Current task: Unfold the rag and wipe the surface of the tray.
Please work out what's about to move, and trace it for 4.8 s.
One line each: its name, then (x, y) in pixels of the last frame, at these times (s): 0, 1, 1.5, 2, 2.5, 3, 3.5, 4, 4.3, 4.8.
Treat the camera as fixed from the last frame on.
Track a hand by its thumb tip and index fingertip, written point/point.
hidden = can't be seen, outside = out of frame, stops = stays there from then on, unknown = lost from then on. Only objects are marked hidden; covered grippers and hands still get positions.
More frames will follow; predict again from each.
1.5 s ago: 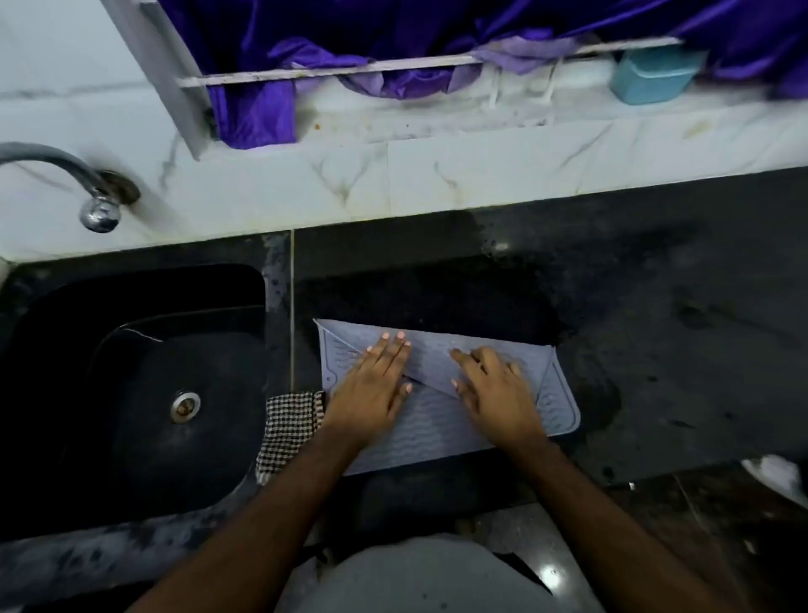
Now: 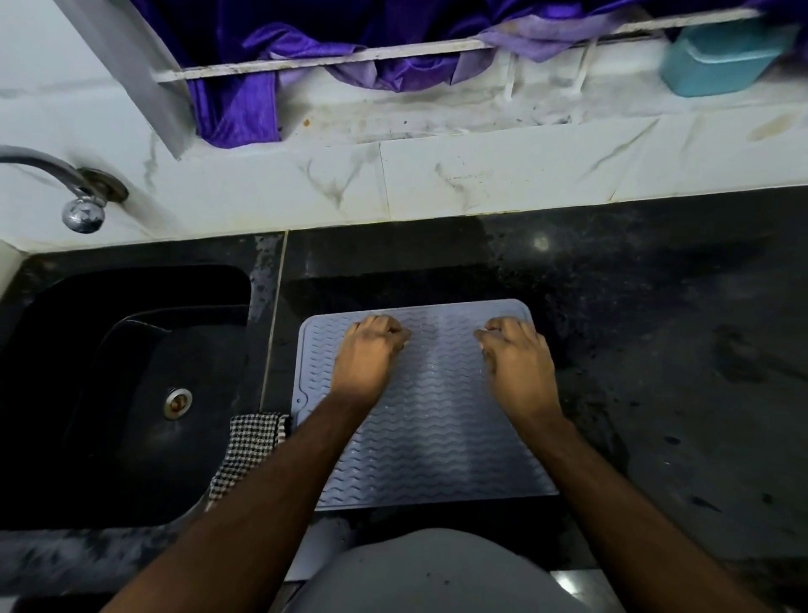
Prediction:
black-and-white checkered rag: (250, 452) (248, 463) (242, 434) (371, 402) (313, 336) (358, 319) (364, 331) (353, 330) (418, 325) (518, 328)
left hand: (404, 343)/(410, 329) (214, 435)/(224, 424) (212, 390)/(243, 406) (293, 366)/(296, 360) (293, 366)/(301, 366) (293, 361)/(299, 350) (297, 357)/(304, 361) (361, 369)/(333, 337) (407, 370)/(355, 327) (413, 366)/(356, 325)
right hand: (493, 354)/(480, 334) (255, 430)/(261, 402) (228, 396)/(243, 390) (355, 389)/(368, 378) (310, 347)/(290, 331) (344, 329)/(339, 321) (368, 339)/(339, 326) (351, 335)/(339, 317) (421, 335)/(400, 327) (531, 330)/(522, 322)

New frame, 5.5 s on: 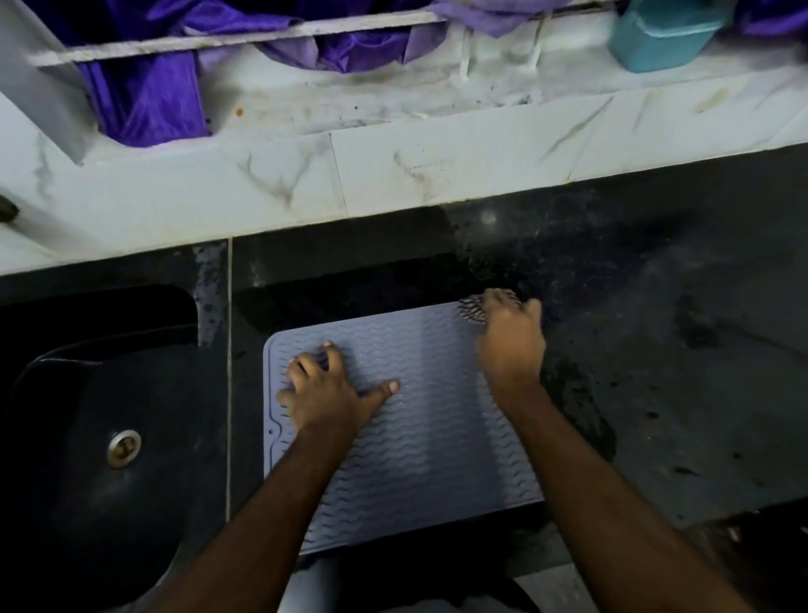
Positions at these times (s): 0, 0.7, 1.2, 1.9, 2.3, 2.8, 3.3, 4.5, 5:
black-and-white checkered rag: (487, 310) (460, 320) (476, 323) (474, 331) (400, 336) (378, 347) (310, 348) (275, 380) (274, 373)
left hand: (398, 382)/(326, 342) (394, 379)/(325, 343) (393, 379)/(324, 344) (392, 379)/(321, 344) (376, 390)/(322, 344) (362, 412)/(334, 377) (353, 440)/(336, 398) (279, 411)/(282, 409) (278, 411)/(276, 407)
right hand: (496, 328)/(492, 300) (457, 333)/(464, 303) (471, 340)/(482, 310) (462, 345)/(473, 330) (393, 350)/(398, 347) (388, 364)/(378, 336) (294, 378)/(291, 380) (274, 384)/(254, 369) (272, 383)/(255, 374)

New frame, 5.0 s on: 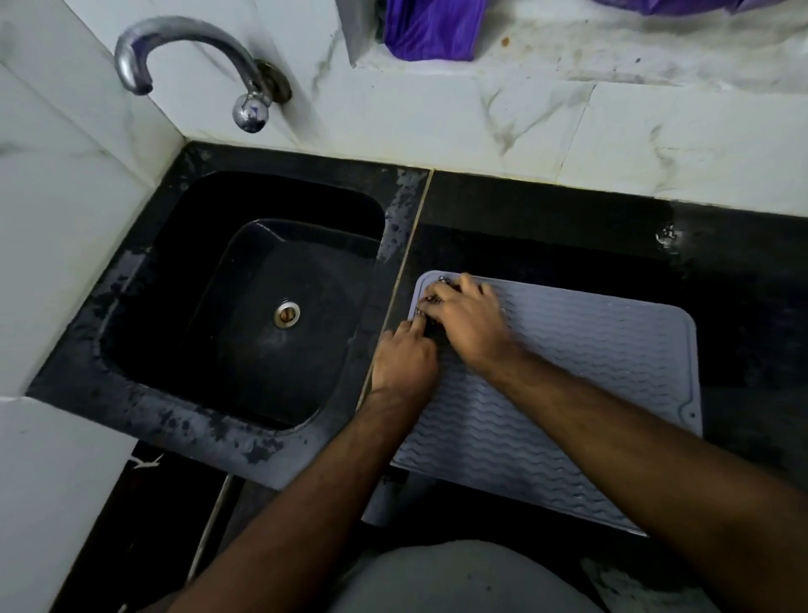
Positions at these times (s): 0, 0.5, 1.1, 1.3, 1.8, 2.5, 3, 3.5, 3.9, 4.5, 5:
black-and-white checkered rag: (434, 307) (470, 312) (524, 328) (545, 332) (608, 345) (666, 363) (630, 373) (538, 343) (474, 322) (450, 317) (438, 314)
left hand: (429, 341)/(424, 337) (436, 338)/(427, 333) (461, 334)/(431, 336) (505, 358)/(426, 345) (509, 364)/(427, 342) (504, 360)/(419, 323) (497, 354)/(413, 328) (492, 354)/(415, 326) (462, 362)/(422, 327) (431, 357)/(416, 315) (427, 362)/(407, 313)
right hand: (431, 315)/(418, 301) (479, 331)/(466, 307) (538, 350)/(529, 322) (558, 357)/(551, 326) (621, 358)/(609, 338) (678, 385)/(685, 363) (603, 361)/(602, 350) (523, 344)/(525, 331) (480, 323)/(480, 318) (458, 328)/(454, 311) (438, 319)/(436, 297)

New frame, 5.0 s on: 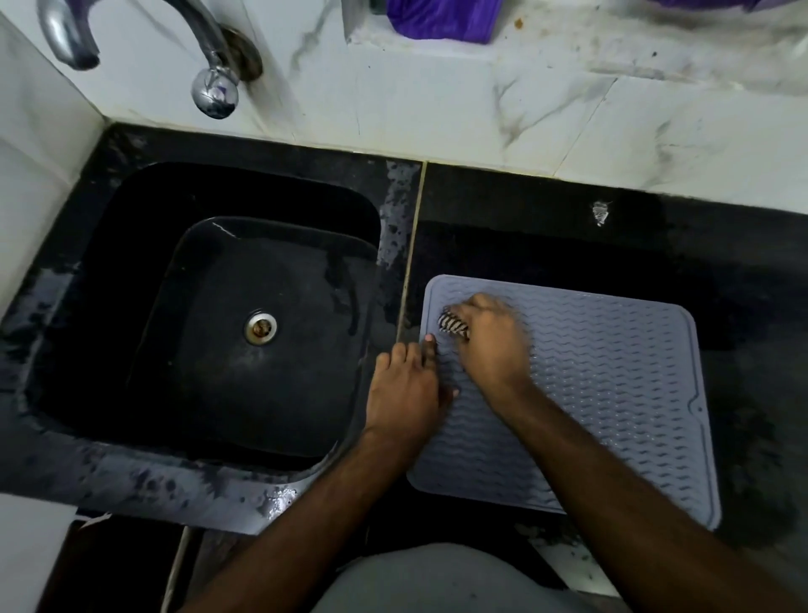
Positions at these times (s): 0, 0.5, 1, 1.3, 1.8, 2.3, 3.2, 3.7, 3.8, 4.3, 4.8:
black-and-white checkered rag: (457, 325) (444, 331) (465, 323) (508, 333) (456, 341) (523, 348) (513, 346) (581, 357) (592, 359) (623, 364) (674, 370)
left hand: (455, 380)/(424, 326) (452, 380)/(422, 326) (449, 377)/(422, 324) (450, 377)/(423, 324) (436, 371)/(423, 335) (444, 372)/(426, 328) (504, 358)/(489, 295) (520, 387)/(490, 297) (521, 388)/(490, 298) (583, 399)/(580, 314) (629, 409)/(608, 318)
right hand: (458, 330)/(453, 306) (446, 335)/(433, 312) (469, 348)/(452, 327) (520, 359)/(497, 332) (453, 347)/(449, 334) (535, 369)/(520, 341) (527, 363)/(520, 345) (601, 376)/(590, 358) (613, 380)/(603, 360) (635, 382)/(628, 363) (690, 386)/(683, 376)

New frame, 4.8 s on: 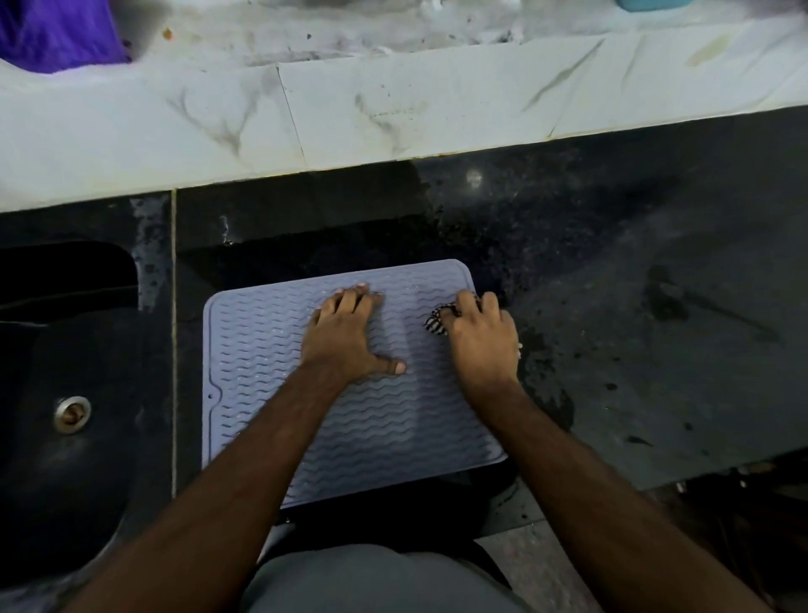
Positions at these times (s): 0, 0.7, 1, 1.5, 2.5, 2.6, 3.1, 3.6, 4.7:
black-and-white checkered rag: (443, 319) (445, 334) (404, 333) (396, 335) (344, 343) (343, 342) (301, 354) (266, 356) (209, 392)
left hand: (409, 368)/(379, 290) (410, 366)/(380, 288) (403, 365)/(381, 288) (360, 377)/(314, 311) (354, 378)/(313, 308) (349, 378)/(315, 308) (291, 394)/(255, 321) (272, 389)/(247, 321) (225, 409)/(197, 329)
right hand: (456, 328)/(455, 321) (457, 342)/(455, 339) (412, 345)/(410, 335) (410, 341)/(402, 339) (352, 362)/(342, 334) (352, 361)/(342, 333) (311, 372)/(304, 349) (277, 377)/(264, 347) (211, 407)/(200, 381)

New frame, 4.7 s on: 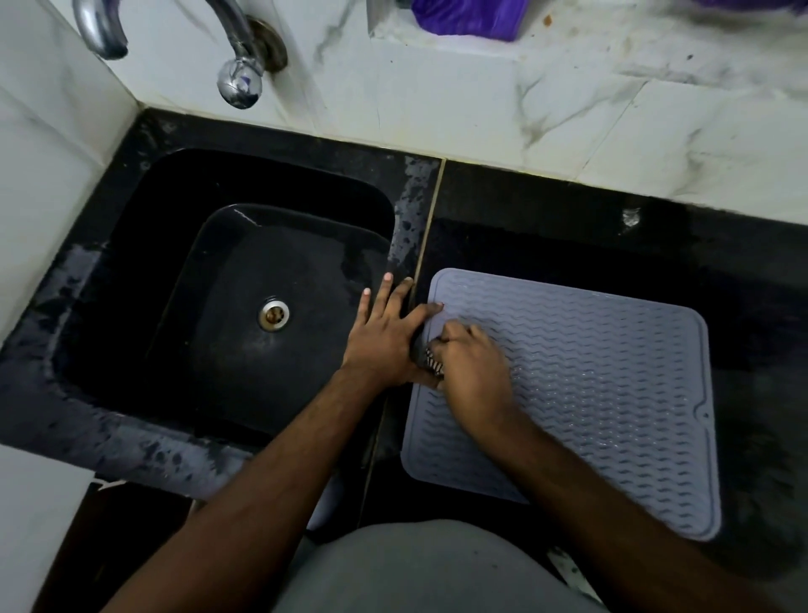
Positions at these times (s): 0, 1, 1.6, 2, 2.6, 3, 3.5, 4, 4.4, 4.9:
black-and-white checkered rag: (436, 360) (464, 385) (466, 362) (481, 363) (559, 374) (588, 377) (695, 396) (693, 431) (663, 431) (665, 402)
left hand: (447, 382)/(437, 298) (447, 407)/(436, 281) (480, 410)/(447, 287) (483, 401)/(459, 309) (518, 403)/(495, 309) (597, 431)/(562, 330) (601, 426)/(567, 340) (671, 381)/(648, 388) (683, 393)/(639, 406) (670, 357)/(643, 354)
right hand: (434, 375)/(429, 347) (491, 399)/(442, 378) (468, 392)/(442, 356) (486, 381)/(465, 354) (557, 400)/(546, 377) (581, 415)/(578, 375) (702, 415)/(687, 386) (699, 406)/(679, 399) (684, 421)/(697, 404) (691, 425)/(679, 391)

